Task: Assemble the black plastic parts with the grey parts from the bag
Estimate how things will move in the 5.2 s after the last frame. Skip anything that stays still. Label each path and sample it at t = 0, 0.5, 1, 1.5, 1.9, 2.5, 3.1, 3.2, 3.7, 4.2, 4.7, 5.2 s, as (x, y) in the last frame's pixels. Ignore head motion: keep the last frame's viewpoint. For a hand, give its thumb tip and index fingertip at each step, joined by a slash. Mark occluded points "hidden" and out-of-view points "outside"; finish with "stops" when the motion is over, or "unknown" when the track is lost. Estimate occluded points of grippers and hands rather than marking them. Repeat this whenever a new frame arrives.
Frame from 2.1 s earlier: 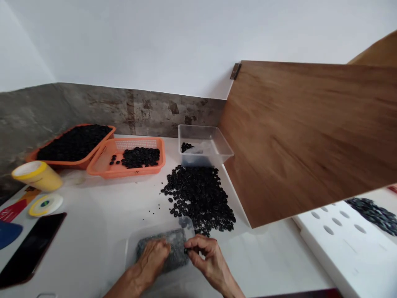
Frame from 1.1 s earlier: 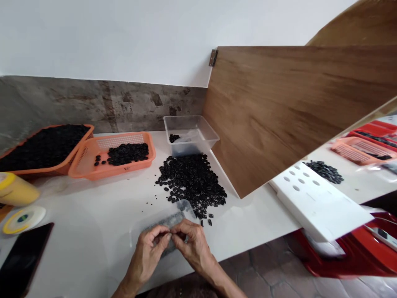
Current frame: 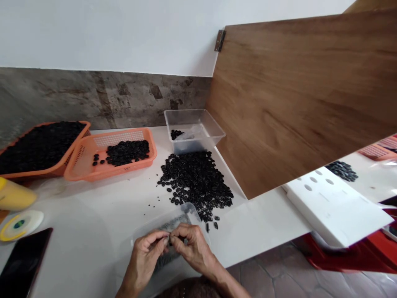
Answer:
black plastic buckle base: (170, 240) (171, 237) (178, 236) (183, 232) (178, 232) (180, 235) (184, 243) stops
small grey spring: hidden hidden hidden (172, 238) (172, 236) (175, 237) (178, 244) stops
left hand: (168, 236)/(171, 236) (165, 237)/(170, 236) (158, 249)/(166, 252) (172, 239)/(174, 247) (172, 235)/(172, 244) (174, 237)/(174, 238) (176, 244)/(175, 243) (177, 244)/(176, 244) (178, 244)/(178, 243) (176, 245)/(179, 244) stops
right hand: (172, 237)/(168, 248) (176, 235)/(173, 244) (180, 239)/(176, 234) (186, 230)/(185, 232) (182, 236)/(174, 235) (183, 239)/(176, 236) (187, 244)/(182, 242) stops

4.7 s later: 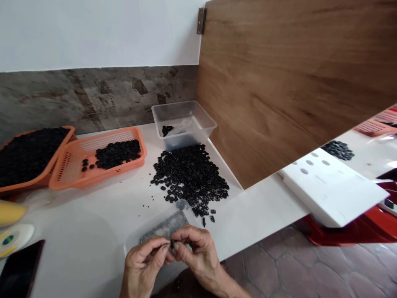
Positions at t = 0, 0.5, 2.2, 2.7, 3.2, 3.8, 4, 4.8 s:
black plastic buckle base: (172, 244) (173, 245) (176, 231) (179, 229) (180, 222) (177, 219) (174, 224) (170, 229)
black plastic buckle cap: hidden hidden hidden hidden (165, 185) (160, 221) (161, 228) (158, 231)
right hand: (174, 245)/(170, 245) (174, 245)/(170, 245) (176, 230)/(176, 230) (179, 229)/(180, 229) (179, 223)/(177, 219) (177, 225)/(176, 216) (174, 226)/(174, 218) (169, 230)/(168, 225)

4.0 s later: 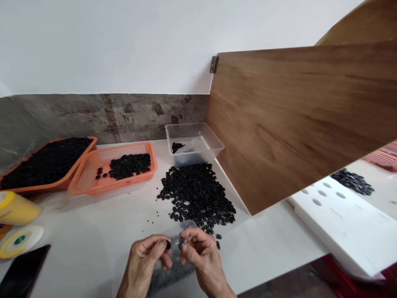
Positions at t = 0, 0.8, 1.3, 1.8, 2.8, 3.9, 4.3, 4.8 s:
black plastic buckle base: (181, 242) (176, 247) (176, 247) (173, 247) (173, 251) (174, 250) (170, 252) (176, 263)
black plastic buckle cap: (167, 245) (164, 248) (165, 247) (167, 248) (170, 251) (173, 249) (170, 252) (176, 263)
left hand: (168, 241)/(172, 243) (170, 253)/(169, 238) (171, 252)/(170, 237) (171, 255)/(173, 239) (168, 250)/(171, 246) (174, 246)/(178, 253) (170, 246)/(174, 252) (177, 257)/(183, 278)
right hand: (181, 245)/(181, 236) (176, 248)/(174, 242) (175, 247)/(173, 241) (173, 250)/(171, 245) (174, 256)/(172, 249) (174, 255)/(169, 251) (181, 247)/(174, 232) (181, 268)/(168, 249)

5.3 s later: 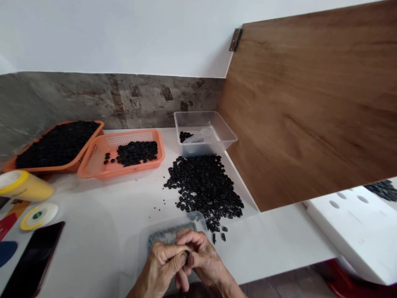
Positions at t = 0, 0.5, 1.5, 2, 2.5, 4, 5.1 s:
black plastic buckle base: (186, 256) (182, 239) hidden hidden hidden hidden hidden
black plastic buckle cap: (186, 256) (182, 239) hidden hidden hidden hidden hidden
black plastic buckle base: hidden hidden hidden hidden (188, 188) (188, 228) (185, 239)
small grey spring: hidden hidden hidden hidden hidden (178, 230) (176, 242)
left hand: (190, 251)/(194, 277) (180, 234)/(189, 241) (138, 176)/(137, 172) (177, 246)/(181, 256) (179, 243)/(182, 251) (177, 233)/(180, 238) (177, 237)/(177, 250)
right hand: (192, 262)/(181, 243) (189, 239)/(177, 229) (225, 221)/(220, 224) (182, 193)/(183, 194) (188, 186)/(185, 191) (191, 230)/(188, 234) (188, 243)/(180, 240)

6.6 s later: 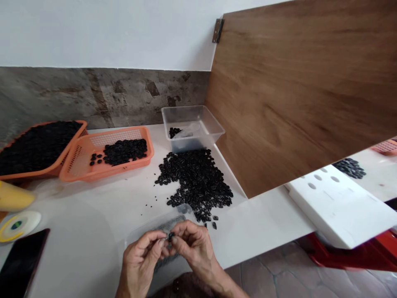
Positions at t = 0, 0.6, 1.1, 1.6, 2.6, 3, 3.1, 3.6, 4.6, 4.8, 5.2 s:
black plastic buckle base: (171, 236) (169, 235) (171, 229) (171, 229) (192, 225) (198, 224) (198, 224) (196, 219) (180, 212) stops
small grey spring: (167, 238) (166, 236) (167, 230) (169, 229) hidden hidden hidden hidden hidden hidden hidden
left hand: (163, 238)/(166, 237) (165, 236)/(167, 236) (163, 230)/(169, 226) (167, 231)/(170, 230) (180, 175)/(178, 174) (191, 179)/(190, 175) (189, 180)/(187, 177) (187, 175)/(187, 174) (174, 218)/(179, 215) (176, 220)/(176, 216) (171, 216)/(171, 211)
right hand: (172, 238)/(172, 239) (169, 237)/(169, 241) (172, 232)/(172, 233) (171, 230)/(171, 234) (193, 227)/(191, 228) (199, 225)/(197, 226) (199, 223)/(197, 224) (198, 217)/(196, 217) (180, 211)/(179, 206) (177, 211)/(176, 208) (179, 211)/(179, 206)

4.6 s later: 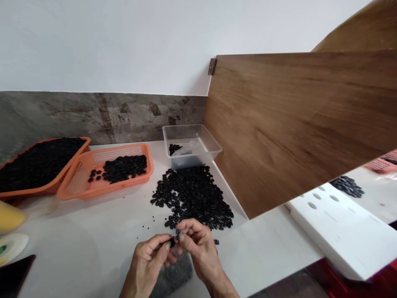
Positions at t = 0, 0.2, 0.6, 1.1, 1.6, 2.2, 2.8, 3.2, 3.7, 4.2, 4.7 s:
black plastic buckle base: (177, 235) (175, 235) (176, 235) (176, 241) (174, 242) (173, 245) (172, 246) (173, 247) (176, 248) (176, 258) (177, 260)
black plastic buckle cap: (172, 242) (173, 245) (168, 240) (165, 243) (166, 244) (168, 245) (169, 246) (171, 246) (174, 247) (176, 258) (177, 260)
left hand: (172, 242)/(176, 239) (173, 245)/(174, 239) (168, 239)/(168, 233) (165, 247)/(164, 236) (167, 248)/(165, 236) (168, 250)/(168, 238) (168, 253)/(170, 239) (170, 248)/(172, 238) (175, 244)/(179, 248) (175, 253)/(182, 259) (179, 257)/(184, 277)
right hand: (178, 234)/(177, 228) (175, 234)/(174, 231) (177, 233)/(176, 228) (176, 240)/(174, 235) (174, 242)/(172, 240) (173, 246)/(171, 243) (173, 248)/(170, 246) (174, 250)/(171, 248) (178, 250)/(173, 244) (183, 260)/(171, 237) (183, 265)/(172, 251)

